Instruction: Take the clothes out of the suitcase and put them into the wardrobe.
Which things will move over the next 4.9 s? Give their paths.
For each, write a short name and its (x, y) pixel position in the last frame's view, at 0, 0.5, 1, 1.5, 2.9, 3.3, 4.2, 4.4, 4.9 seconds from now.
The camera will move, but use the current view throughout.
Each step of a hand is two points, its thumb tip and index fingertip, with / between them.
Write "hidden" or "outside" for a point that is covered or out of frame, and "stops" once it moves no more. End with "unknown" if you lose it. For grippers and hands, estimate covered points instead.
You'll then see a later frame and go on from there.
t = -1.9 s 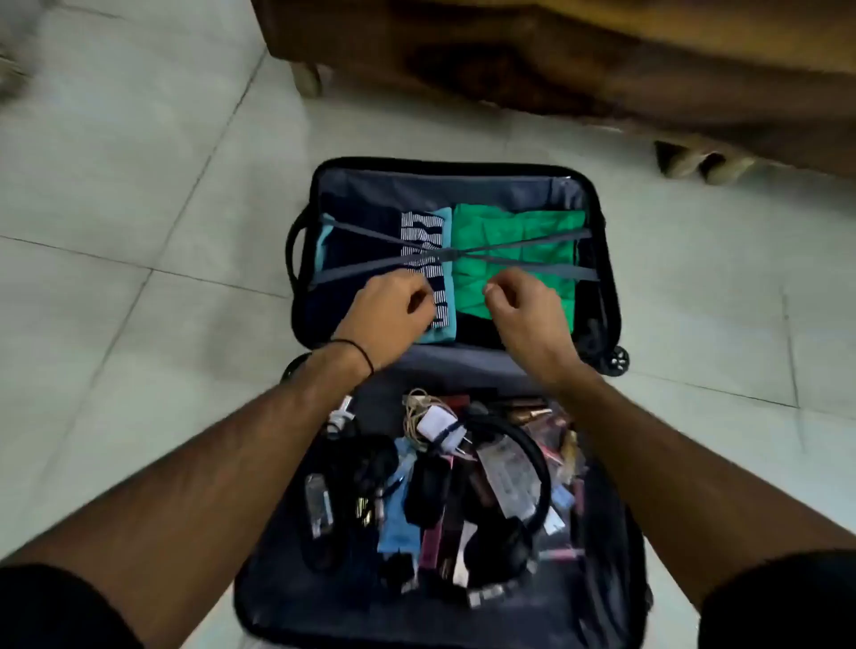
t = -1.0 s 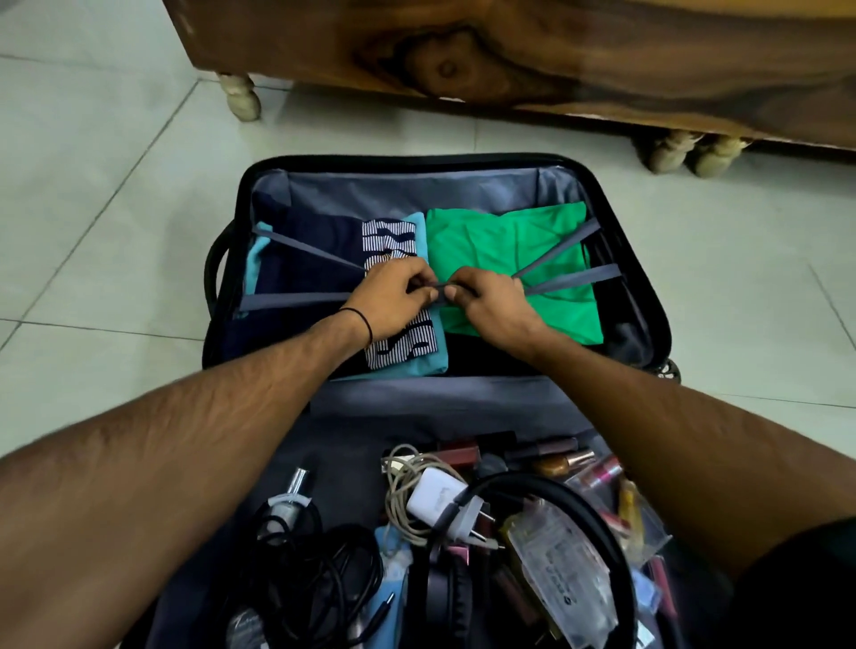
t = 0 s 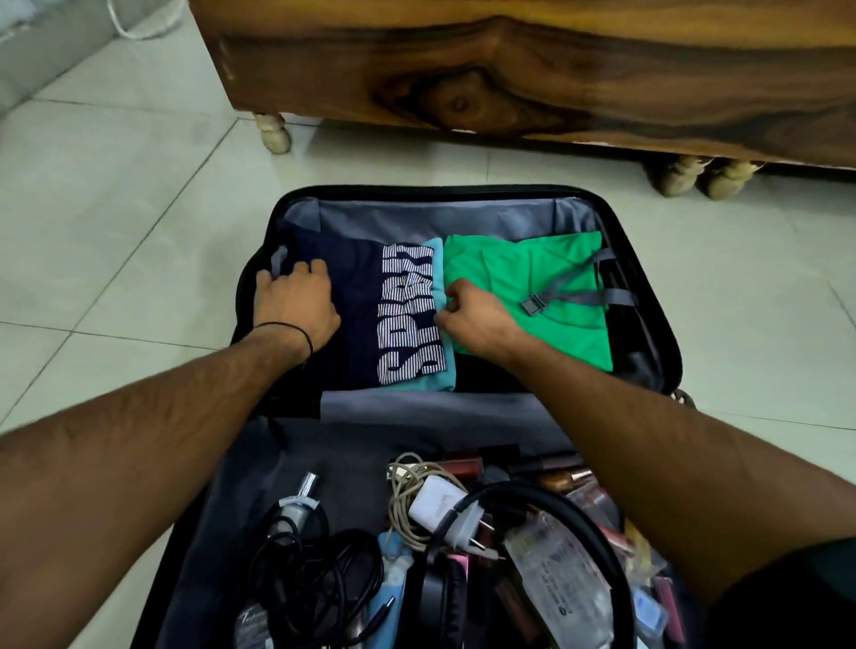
folded navy and teal T-shirts: (364, 308) (357, 313) (404, 295) (501, 219) hidden hidden hidden hidden hidden
left hand: (318, 300)/(312, 282) (308, 309)/(312, 279) (350, 299)/(327, 268) (413, 216)/(474, 235) unknown
right hand: (440, 314)/(448, 298) (375, 293)/(396, 297) (455, 276)/(455, 241) (534, 163)/(515, 103) unknown

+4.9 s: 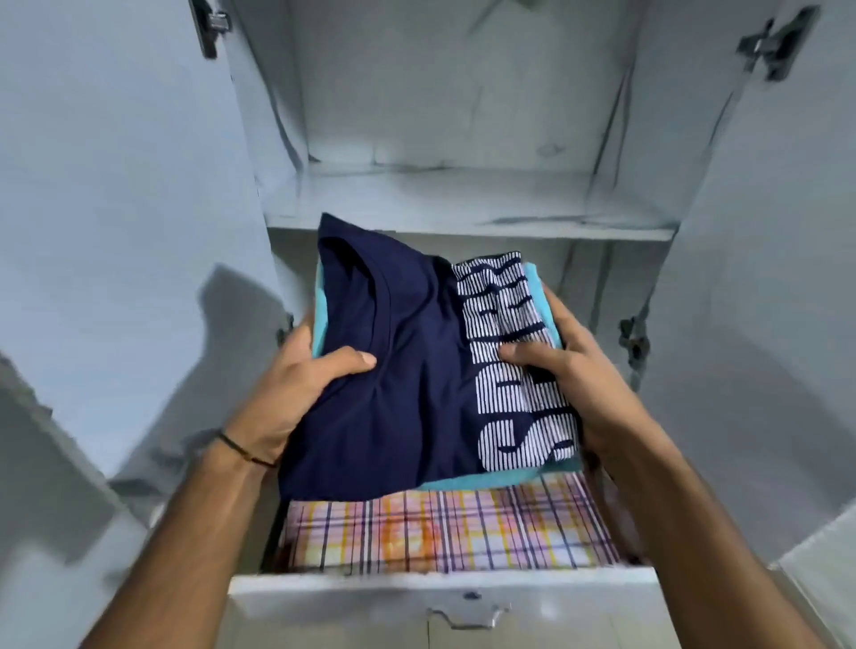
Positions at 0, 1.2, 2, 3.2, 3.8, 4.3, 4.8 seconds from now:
folded navy and teal T-shirts: (431, 368) (355, 191) (356, 177) stops
left hand: (374, 355)/(366, 306) (345, 156)/(335, 155) (306, 214)/(322, 215) unknown
right hand: (501, 352)/(512, 278) (358, 161)/(367, 156) (366, 191)/(357, 198) unknown

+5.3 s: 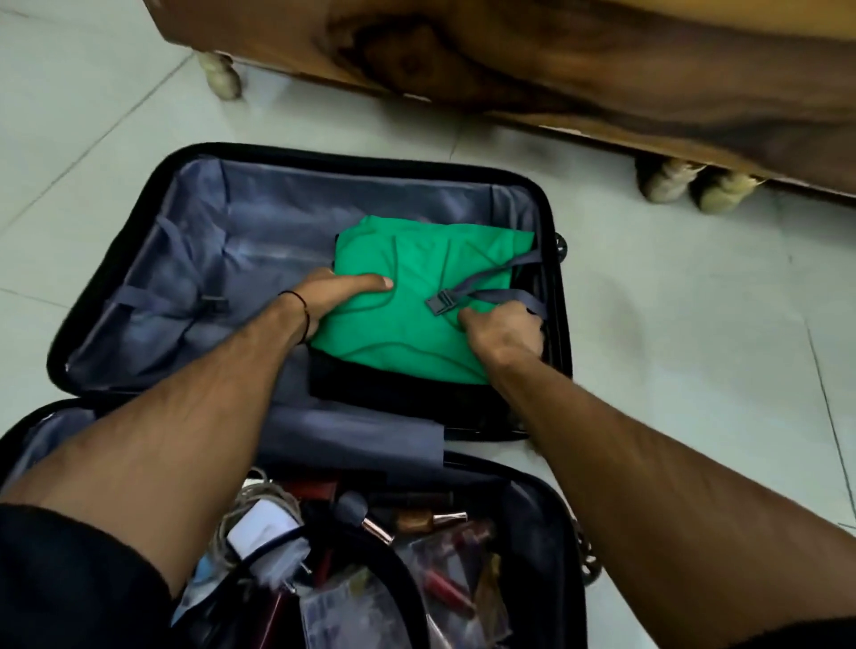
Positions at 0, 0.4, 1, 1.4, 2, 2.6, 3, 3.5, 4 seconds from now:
folded green and black clothes: (417, 301) (398, 294) (381, 312) (348, 289) hidden hidden hidden hidden hidden
left hand: (393, 285)/(380, 284) (365, 280)/(364, 270) (337, 310)/(341, 299) (269, 287)/(275, 264) unknown
right hand: (466, 306)/(490, 313) (445, 297)/(480, 298) (413, 310)/(419, 300) (405, 285)/(413, 276) unknown

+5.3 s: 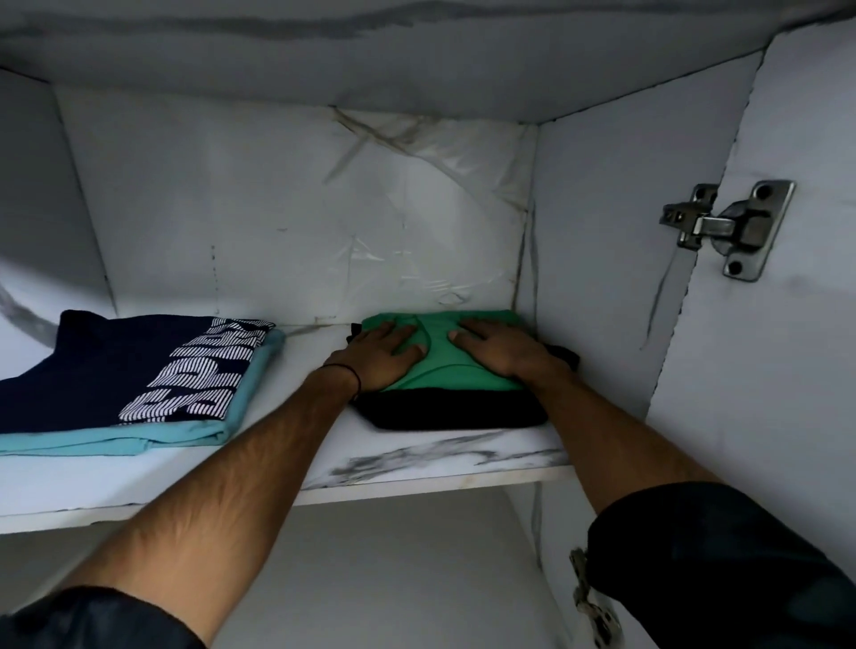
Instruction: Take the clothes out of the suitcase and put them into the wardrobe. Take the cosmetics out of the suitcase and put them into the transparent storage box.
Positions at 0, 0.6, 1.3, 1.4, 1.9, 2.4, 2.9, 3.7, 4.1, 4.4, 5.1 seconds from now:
folded green and black clothes: (448, 364) (492, 403) hidden hidden hidden hidden hidden hidden hidden hidden hidden
left hand: (424, 347)/(411, 324) (221, 434)/(244, 423) unknown
right hand: (450, 333)/(462, 321) (312, 391)/(297, 396) unknown

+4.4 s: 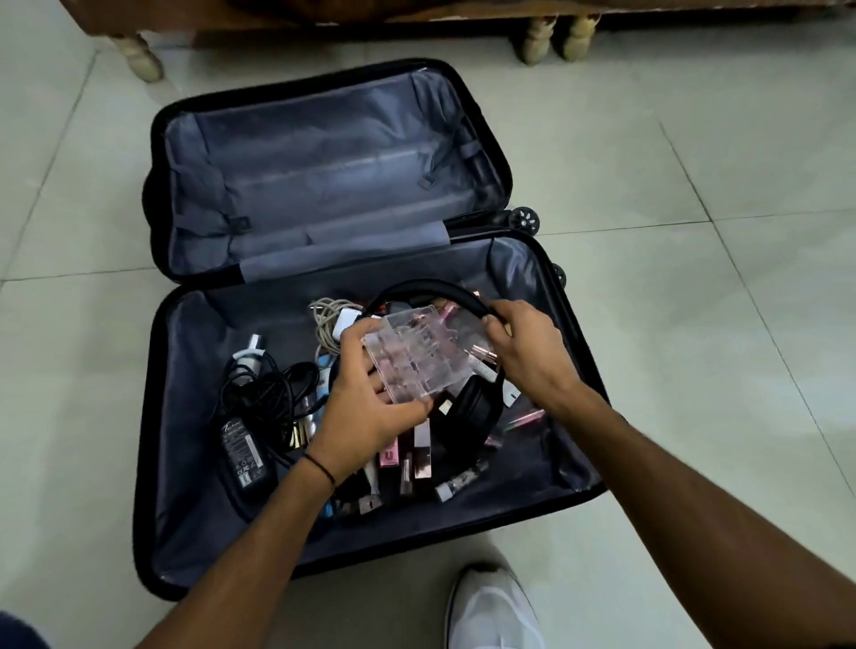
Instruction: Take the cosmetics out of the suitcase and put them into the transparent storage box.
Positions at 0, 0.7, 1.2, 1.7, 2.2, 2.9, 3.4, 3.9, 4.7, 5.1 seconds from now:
transparent storage box: (415, 353) (387, 345) (385, 350) (427, 339) (562, 316) (666, 355) (654, 366) (606, 399) (614, 395) (614, 395)
black headphones: (428, 361) (431, 376) (431, 376) (431, 376) (431, 376) (431, 376) (431, 376) (431, 376) (431, 376) (345, 395)
coral red lip tint tube: hidden hidden (483, 313) (502, 309) hidden hidden (433, 352) stops
left hand: (430, 403)/(390, 329) (385, 398)/(357, 313) (364, 390)/(352, 315) (416, 384)/(401, 306) (532, 367)/(518, 274) (626, 382)/(625, 312) (629, 400)/(611, 327) (559, 425)/(565, 351) (383, 382)/(395, 373) (357, 421)/(366, 421)
right hand: (488, 316)/(490, 334) (441, 366)/(431, 327) (488, 338)/(484, 324) (505, 309)/(499, 313) (638, 322)/(641, 288) (732, 376)/(731, 357) (713, 394)/(705, 383) (684, 428)/(668, 409) (492, 363)/(479, 353) (429, 370)/(430, 376)

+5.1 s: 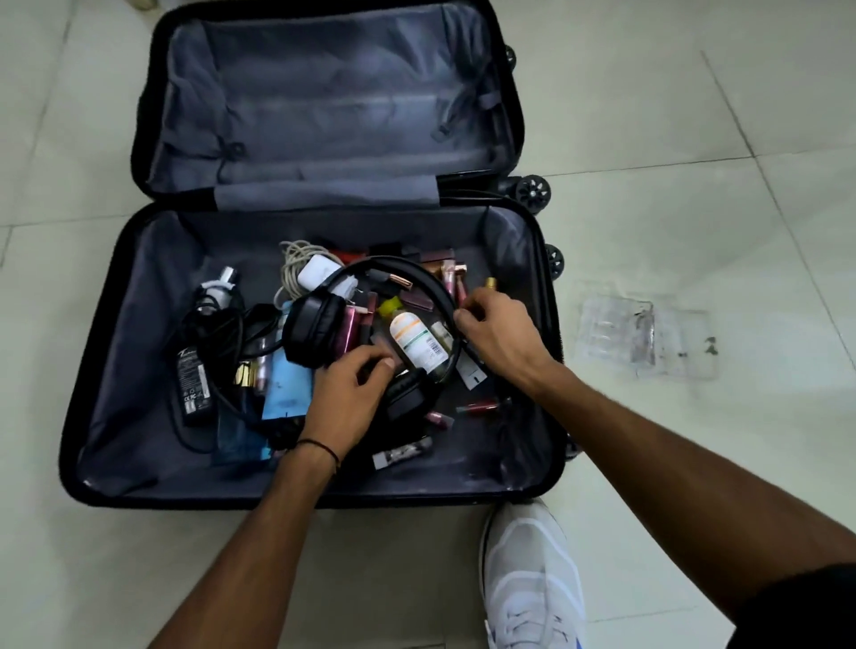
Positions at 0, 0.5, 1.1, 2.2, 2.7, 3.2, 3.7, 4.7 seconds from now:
black headphones: (377, 332) (353, 341) (278, 329) (319, 333) stops
slim red lip gloss: (479, 407) (479, 407) (479, 407) (499, 402) (451, 389) (356, 327) (350, 332) (317, 318)
small pink lipstick: (439, 419) (439, 419) (439, 419) (594, 325) (576, 327) (490, 292) (460, 274) (431, 298)
left hand: (389, 360)/(398, 360) (365, 358)/(380, 353) (378, 374)/(335, 324) (486, 400)/(489, 380) (468, 395)/(455, 388) (382, 302)/(378, 335) (376, 319)/(383, 329) (344, 306)/(350, 312)
right hand: (462, 309)/(462, 316) (438, 317)/(440, 324) (407, 295)/(400, 299) (564, 329)/(576, 335) (544, 320)/(562, 346) (461, 293)/(467, 306) (439, 276)/(459, 281) (385, 303)/(415, 310)

